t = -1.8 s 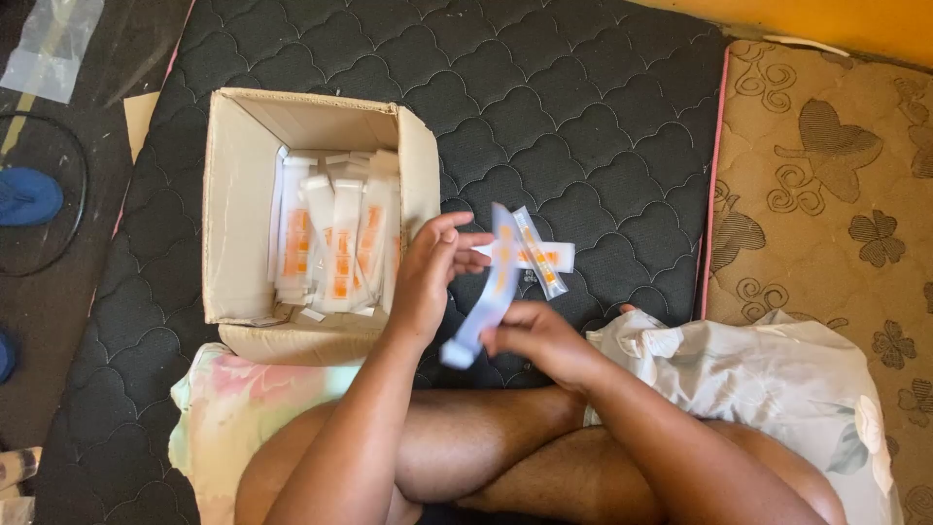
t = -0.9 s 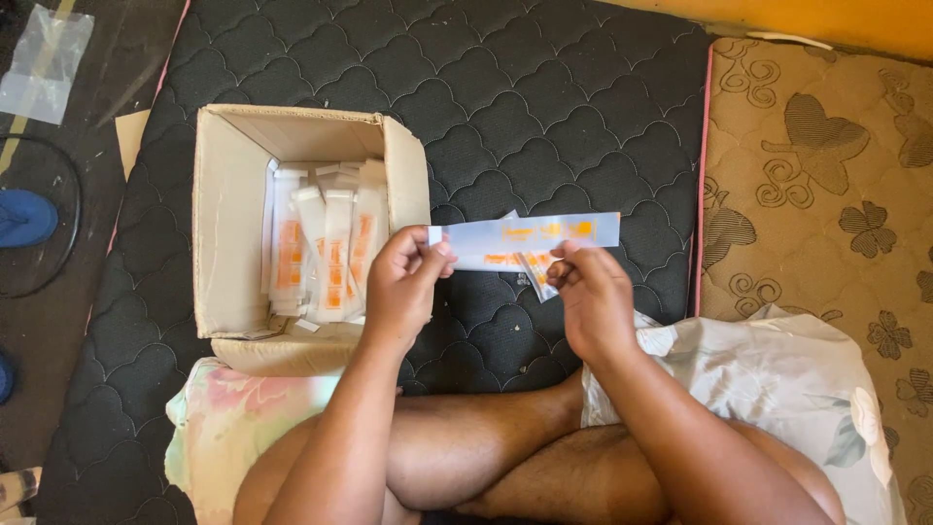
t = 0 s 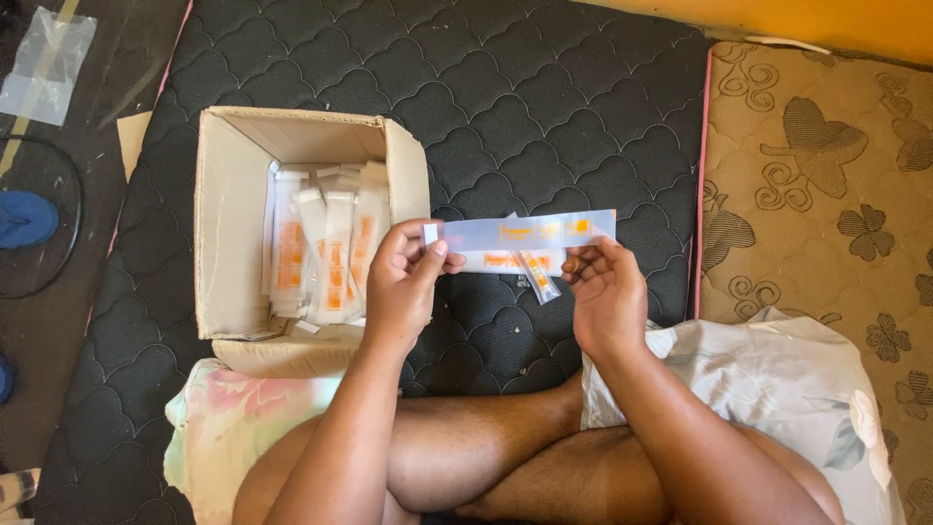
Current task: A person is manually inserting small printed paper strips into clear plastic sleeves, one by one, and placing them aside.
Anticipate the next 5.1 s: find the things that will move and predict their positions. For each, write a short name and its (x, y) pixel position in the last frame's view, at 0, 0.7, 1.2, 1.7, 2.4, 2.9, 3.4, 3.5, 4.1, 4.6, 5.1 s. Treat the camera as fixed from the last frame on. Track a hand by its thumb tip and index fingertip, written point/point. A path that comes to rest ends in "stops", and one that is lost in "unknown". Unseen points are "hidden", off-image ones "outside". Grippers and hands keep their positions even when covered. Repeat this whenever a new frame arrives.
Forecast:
clear plastic sleeve with orange print: (520, 232) (561, 272) (515, 239) (498, 233) (497, 267) (501, 289) (458, 285) (450, 284) (453, 284) (543, 265) (541, 242)
left hand: (441, 244)/(441, 229) (493, 278)/(492, 253) (445, 251)/(443, 244) (429, 243)/(431, 237) (493, 266)/(492, 266) (497, 270)/(497, 274) (438, 236)/(441, 243) (428, 231)/(431, 241) (433, 230)/(437, 235) (505, 272)/(505, 282) (461, 258)/(468, 273)
right hand: (610, 242)/(588, 246) (520, 272)/(518, 280) (555, 251)/(557, 249) (593, 237)/(592, 232) (508, 288)/(512, 264) (514, 279)/(512, 287) (471, 342)/(475, 335) (463, 361)/(468, 355) (461, 373)/(464, 374) (519, 281)/(512, 299) (554, 256)/(544, 269)

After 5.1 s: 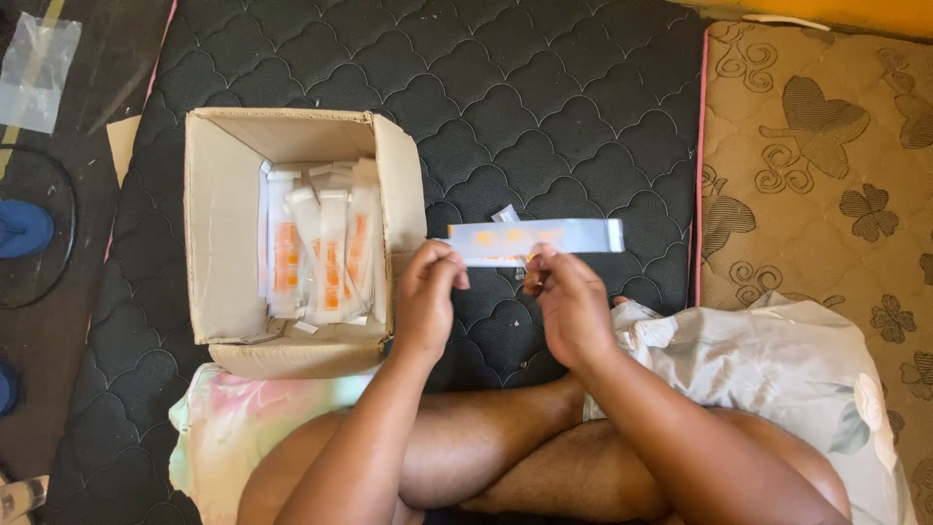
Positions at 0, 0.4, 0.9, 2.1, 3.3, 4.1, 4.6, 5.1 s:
clear plastic sleeve with orange print: (535, 236) (522, 221) (515, 221) (499, 284) (451, 310) (537, 254) (508, 231) (509, 227)
left hand: (454, 255)/(462, 270) (428, 247)/(436, 260) (419, 240)/(428, 240) (486, 266)/(491, 273) (409, 230)/(419, 238) (491, 270)/(493, 250) (420, 242)/(429, 231) (419, 237)/(428, 232)
right hand: (549, 250)/(539, 264) (592, 228)/(583, 244) (584, 231)/(577, 249) (511, 273)/(509, 289) (466, 380)/(468, 378) (513, 268)/(512, 290) (582, 231)/(574, 247) (604, 226)/(582, 237)

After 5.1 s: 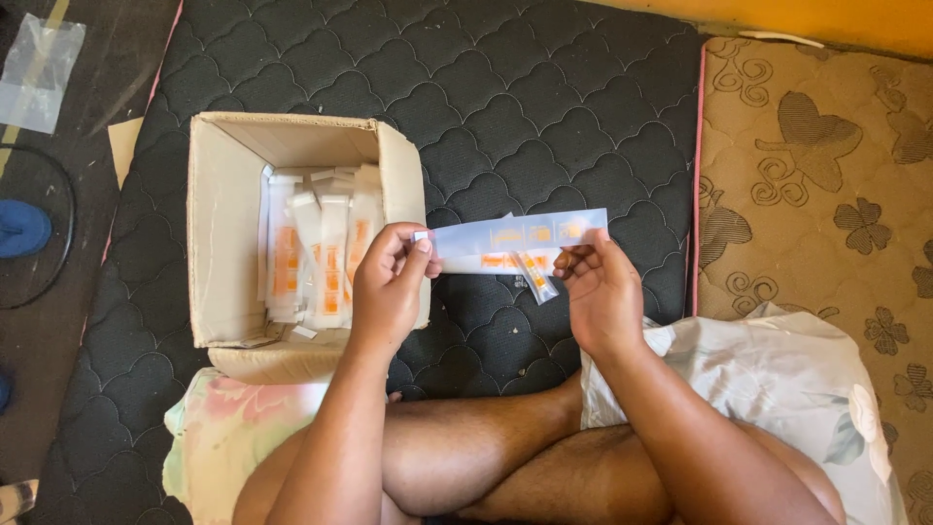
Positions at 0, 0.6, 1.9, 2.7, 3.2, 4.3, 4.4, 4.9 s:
clear plastic sleeve with orange print: (510, 235) (520, 221) (493, 238) (491, 237) (467, 252) (431, 288) (432, 287) (443, 290)
left hand: (421, 243)/(431, 238) (430, 244)/(440, 242) (416, 254)/(417, 248) (409, 247)/(413, 242) (439, 250)/(438, 237) (393, 229)/(385, 208) (395, 229)/(384, 206) (414, 232)/(396, 205)
right hand: (604, 235)/(582, 245) (592, 238)/(566, 234) (574, 243)/(573, 241) (577, 244)/(573, 238) (546, 255)/(560, 224) (470, 360)/(467, 350) (471, 361)/(466, 350) (469, 369)/(461, 363)

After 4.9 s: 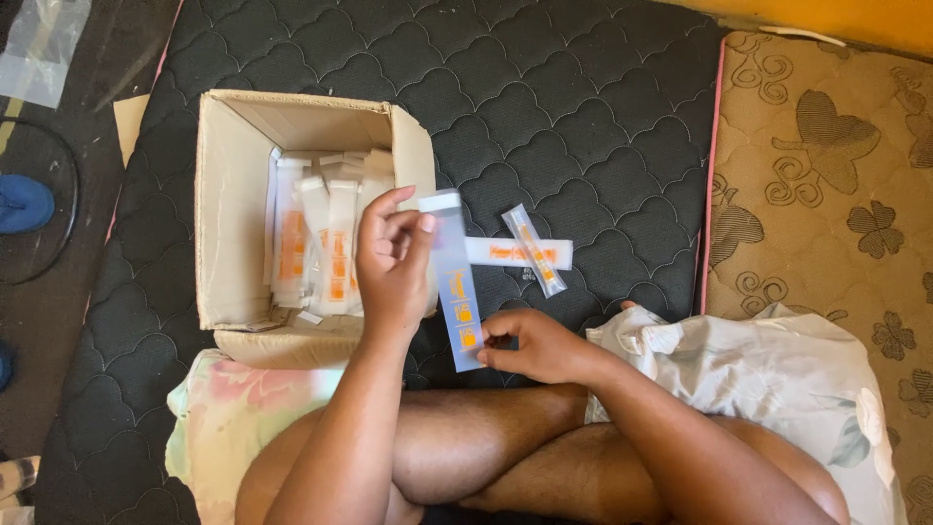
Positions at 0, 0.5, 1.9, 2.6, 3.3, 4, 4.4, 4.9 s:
clear plastic sleeve with orange print: (455, 280) (537, 256) (530, 222) (503, 284) (468, 303) (555, 248) (529, 236) (519, 229)
left hand: (428, 219)/(411, 191) (504, 261)/(498, 245) (440, 228)/(440, 226) (493, 256)/(497, 233) (437, 221)/(434, 205) (513, 275)/(506, 244) (465, 253)/(469, 233) (440, 244)/(448, 223)
right hand: (477, 360)/(470, 354) (524, 274)/(524, 296) (596, 236)/(595, 223) (512, 280)/(506, 285) (481, 367)/(483, 368) (526, 262)/(528, 285) (551, 250)/(542, 256) (603, 232)/(593, 240)

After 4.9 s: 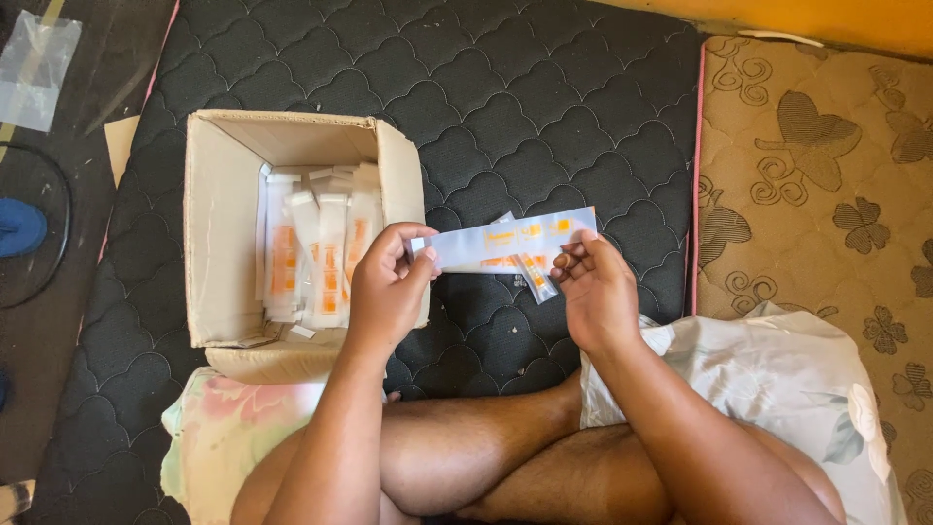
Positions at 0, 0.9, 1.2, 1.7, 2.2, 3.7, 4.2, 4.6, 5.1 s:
clear plastic sleeve with orange print: (504, 238) (500, 261) stops
clear plastic sleeve with orange print: hidden hidden hidden hidden hidden (267, 192) (473, 273) (515, 281) (528, 275)
left hand: (426, 255)/(433, 234) (498, 320)/(487, 278) (494, 323)/(474, 276) (487, 321)/(468, 277) (487, 324)/(468, 282) (187, 247)/(195, 244) (447, 267)/(440, 262) (491, 283)/(484, 279) (491, 276)/(493, 274)
right hand: (588, 238)/(579, 246) (559, 261)/(560, 257) (557, 268)/(556, 262) (543, 295)/(569, 251) (534, 298)/(533, 276) (279, 230)/(297, 209) (520, 303)/(532, 286) (500, 305)/(488, 307) (520, 281)/(511, 289)

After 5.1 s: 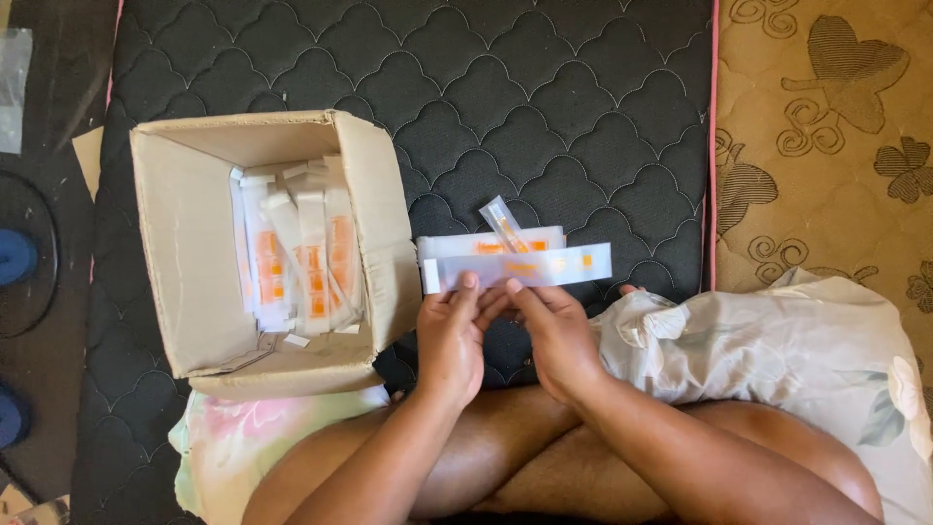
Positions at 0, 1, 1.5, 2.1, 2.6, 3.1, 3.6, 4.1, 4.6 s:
clear plastic sleeve with orange print: (518, 268) (480, 242) (493, 275) (456, 300) (426, 290) (461, 283) (553, 244) (521, 222) (521, 216)
left hand: (477, 273)/(481, 270) (425, 252)/(423, 252) (504, 271)/(504, 274) (430, 235)/(444, 247) (394, 222)/(409, 245) (410, 227)/(454, 229) (500, 278)/(505, 299) (425, 258)/(426, 275) (418, 243)/(428, 247)
right hand: (509, 276)/(500, 286) (585, 239)/(573, 227) (517, 274)/(512, 270) (483, 324)/(478, 328) (480, 377)/(474, 369) (463, 380)/(462, 373) (519, 282)/(515, 290) (594, 229)/(589, 242) (598, 228)/(591, 232)

